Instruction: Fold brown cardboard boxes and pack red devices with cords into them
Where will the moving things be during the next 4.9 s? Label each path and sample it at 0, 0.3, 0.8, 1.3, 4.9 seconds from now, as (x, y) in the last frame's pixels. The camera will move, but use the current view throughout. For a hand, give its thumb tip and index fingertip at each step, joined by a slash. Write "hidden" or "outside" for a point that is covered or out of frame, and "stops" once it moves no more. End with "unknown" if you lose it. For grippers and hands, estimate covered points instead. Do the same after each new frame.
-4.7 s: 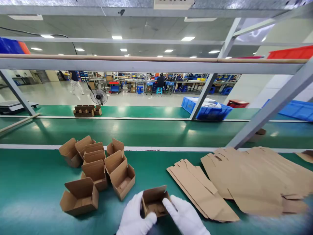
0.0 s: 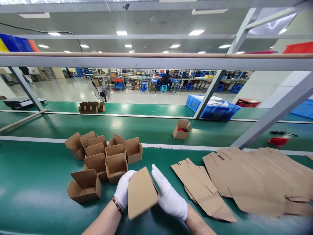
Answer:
brown cardboard box: (142, 193) (153, 194) (151, 193) (147, 192) (137, 158)
brown cardboard box: (202, 189) (202, 189) (202, 189) (202, 189) (142, 215)
left hand: (138, 170)/(140, 178) (149, 210)/(141, 182) (148, 207)/(147, 194) (147, 210)/(146, 190) (143, 223)/(141, 225)
right hand: (153, 191)/(149, 172) (157, 209)/(153, 190) (141, 234)/(141, 206) (146, 205)/(149, 203) (143, 222)/(142, 229)

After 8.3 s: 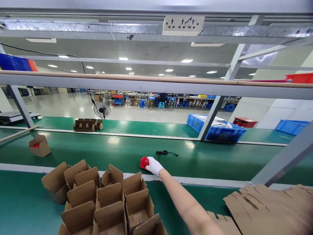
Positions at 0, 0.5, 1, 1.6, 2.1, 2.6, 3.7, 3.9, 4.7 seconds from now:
brown cardboard box: (150, 227) (150, 227) (150, 227) (150, 227) (150, 227) (150, 227) outside outside outside
red device with black cord: (145, 163) (222, 200) hidden hidden hidden hidden outside outside outside
right hand: (142, 162)/(144, 162) (208, 203)/(204, 192) outside unknown

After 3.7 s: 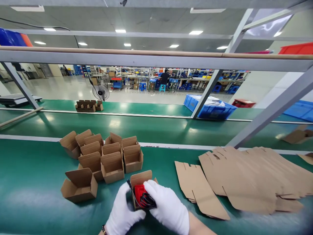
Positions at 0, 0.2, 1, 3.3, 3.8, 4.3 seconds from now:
brown cardboard box: (142, 187) (144, 192) (147, 193) (152, 197) (151, 195) (152, 200)
red device with black cord: (142, 195) (142, 198) (146, 195) (153, 201) (150, 197) (149, 202)
left hand: (145, 210)/(139, 185) (155, 204)/(150, 185) (145, 201)/(142, 191) unknown
right hand: (153, 203)/(143, 191) (153, 206)/(143, 195) (138, 213)/(133, 201) (159, 190)/(160, 195) (159, 196)/(150, 186) (160, 198)/(151, 189)

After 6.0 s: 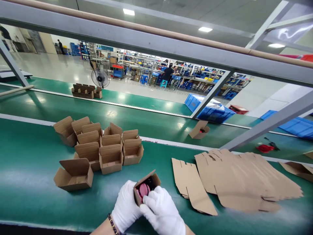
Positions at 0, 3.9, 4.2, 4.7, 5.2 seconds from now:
brown cardboard box: (147, 187) hidden hidden hidden (90, 112)
brown cardboard box: (192, 185) hidden hidden hidden (153, 193)
red device with black cord: (144, 191) hidden hidden hidden (90, 113)

